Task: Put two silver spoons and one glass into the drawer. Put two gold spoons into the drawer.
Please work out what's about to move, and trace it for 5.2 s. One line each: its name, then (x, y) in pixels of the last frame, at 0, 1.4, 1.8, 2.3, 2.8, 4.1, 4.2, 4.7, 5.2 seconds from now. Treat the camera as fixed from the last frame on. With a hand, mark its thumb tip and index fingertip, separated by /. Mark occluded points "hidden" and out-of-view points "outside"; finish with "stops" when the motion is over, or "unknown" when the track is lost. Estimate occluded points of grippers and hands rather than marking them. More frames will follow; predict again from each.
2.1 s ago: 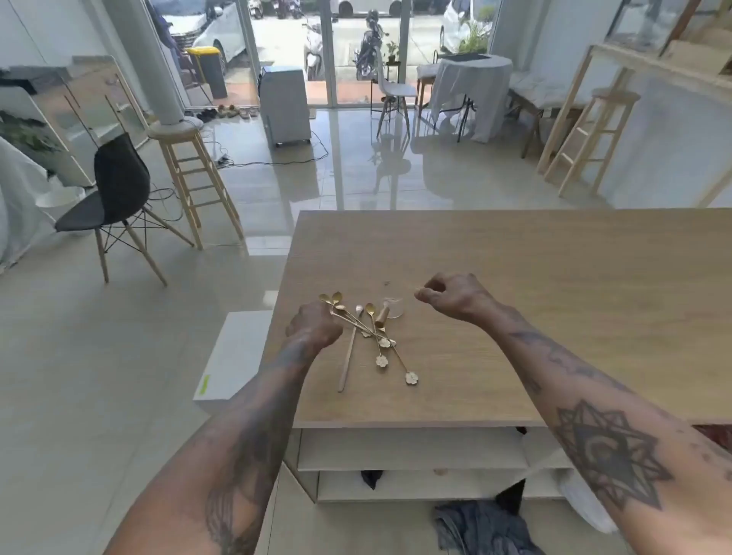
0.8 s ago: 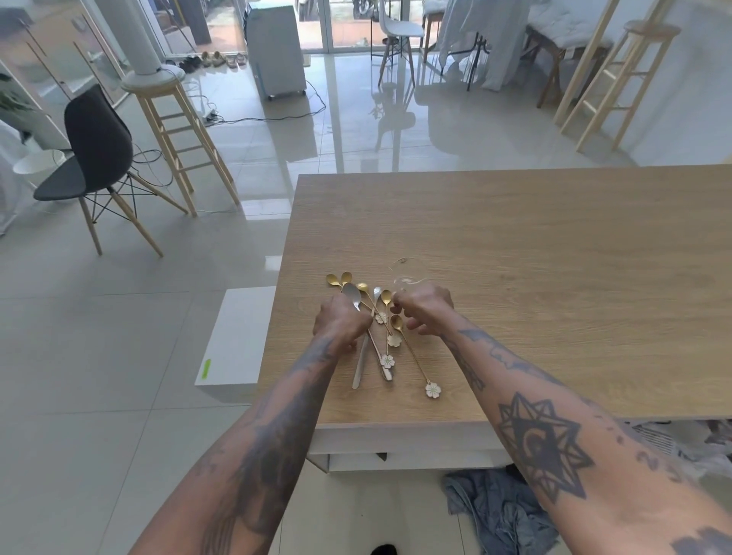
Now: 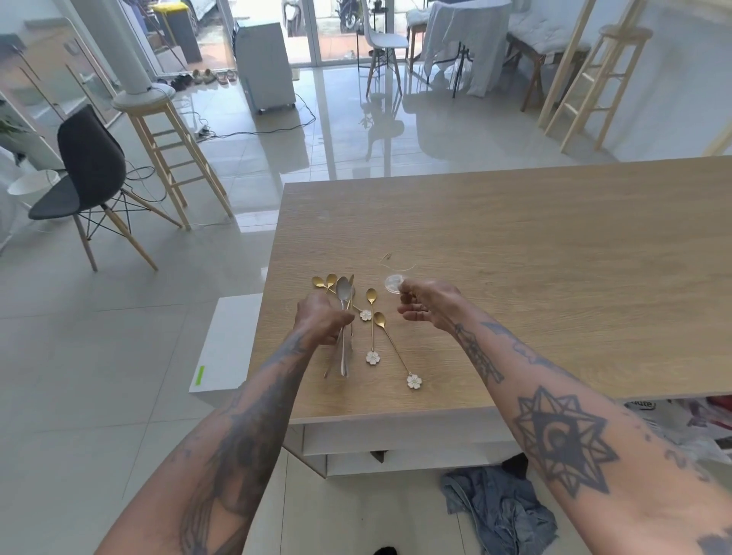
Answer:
two silver spoons: (344, 325) (331, 504) outside (343, 451) (333, 400) (333, 435) stops
small glass with wooden handle: (398, 278) (431, 481) (393, 537) (383, 427) (364, 379) (366, 416) stops
gold flower-handled spoon: (331, 285) (331, 285) (331, 285) (331, 285) (331, 285) (331, 285) (331, 285) (331, 285) (323, 303)
left hand: (352, 316)/(340, 322) (335, 492)/(329, 496) outside/(320, 554) (345, 445)/(343, 450) (336, 397)/(327, 395) (213, 485)/(225, 496) (205, 451)/(207, 465) (290, 338)/(296, 337) (313, 303)/(312, 305)
right hand: (400, 290)/(401, 295) (441, 485)/(446, 507) outside (383, 448)/(380, 449) (365, 393)/(363, 403) (483, 425)/(482, 429) (479, 400)/(479, 404) (412, 350)/(406, 353) (402, 343)/(404, 345)

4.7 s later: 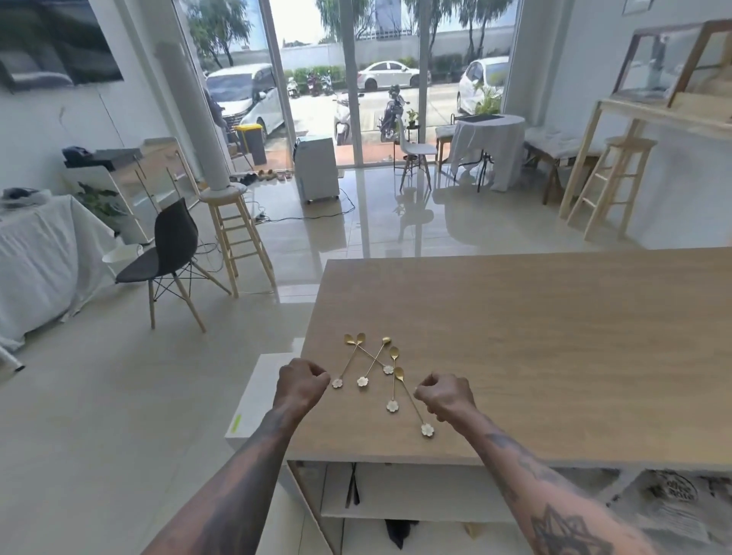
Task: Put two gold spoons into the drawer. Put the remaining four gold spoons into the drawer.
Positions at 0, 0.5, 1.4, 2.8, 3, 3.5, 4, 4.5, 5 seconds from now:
gold flower-handled spoon: (349, 360) (350, 353) (347, 369) (363, 469) (364, 466) (370, 488) stops
gold flower-handled spoon: (413, 402) (411, 398) (448, 379) (398, 470) (398, 465) (399, 478) stops
gold flower-handled spoon: (393, 380) (393, 380) (393, 380) (393, 380) (393, 380) (393, 380) (393, 380) (392, 377) (406, 368)
left hand: (325, 375)/(329, 377) (344, 355)/(343, 357) (350, 372)/(349, 385) (360, 469)/(353, 468) (356, 460)/(351, 463) (351, 514)/(352, 531) (335, 440)/(338, 449) (373, 343)/(359, 350) (378, 351)/(374, 350)
right hand: (422, 392)/(417, 393) (416, 392)/(418, 396) (446, 378)/(451, 388) (399, 471)/(402, 471) (405, 464)/(405, 466) (442, 499)/(435, 507) (475, 452)/(473, 463) (384, 375)/(390, 383) (404, 370)/(408, 382)

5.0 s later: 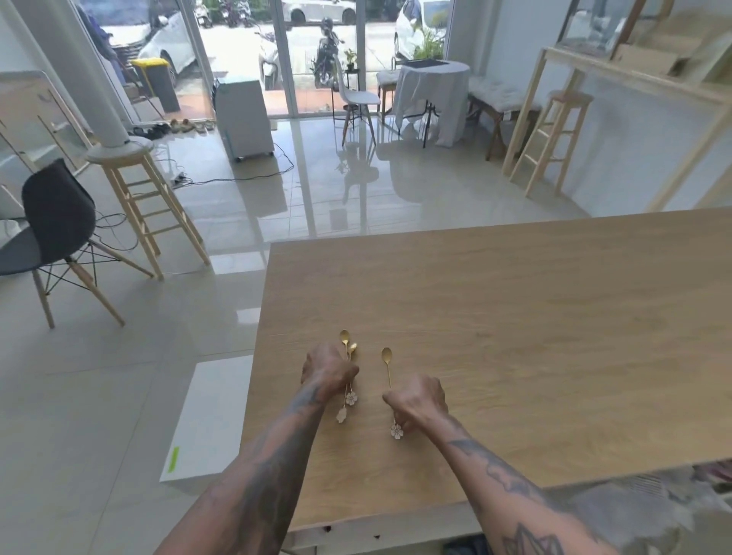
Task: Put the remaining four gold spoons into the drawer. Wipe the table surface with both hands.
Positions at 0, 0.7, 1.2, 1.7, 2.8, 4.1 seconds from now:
pair of gold flower-handled spoons: (348, 377) (409, 399) outside outside (354, 517) (354, 517)
gold flower-handled spoon: (391, 392) (516, 411) outside outside (396, 506) (396, 506)
left hand: (351, 369)/(347, 371) (424, 408)/(419, 410) outside outside (327, 497)/(327, 506) (341, 395)/(335, 368)
right hand: (389, 396)/(394, 408) (527, 433)/(534, 460) outside outside (414, 476)/(414, 479) (511, 362)/(517, 348)

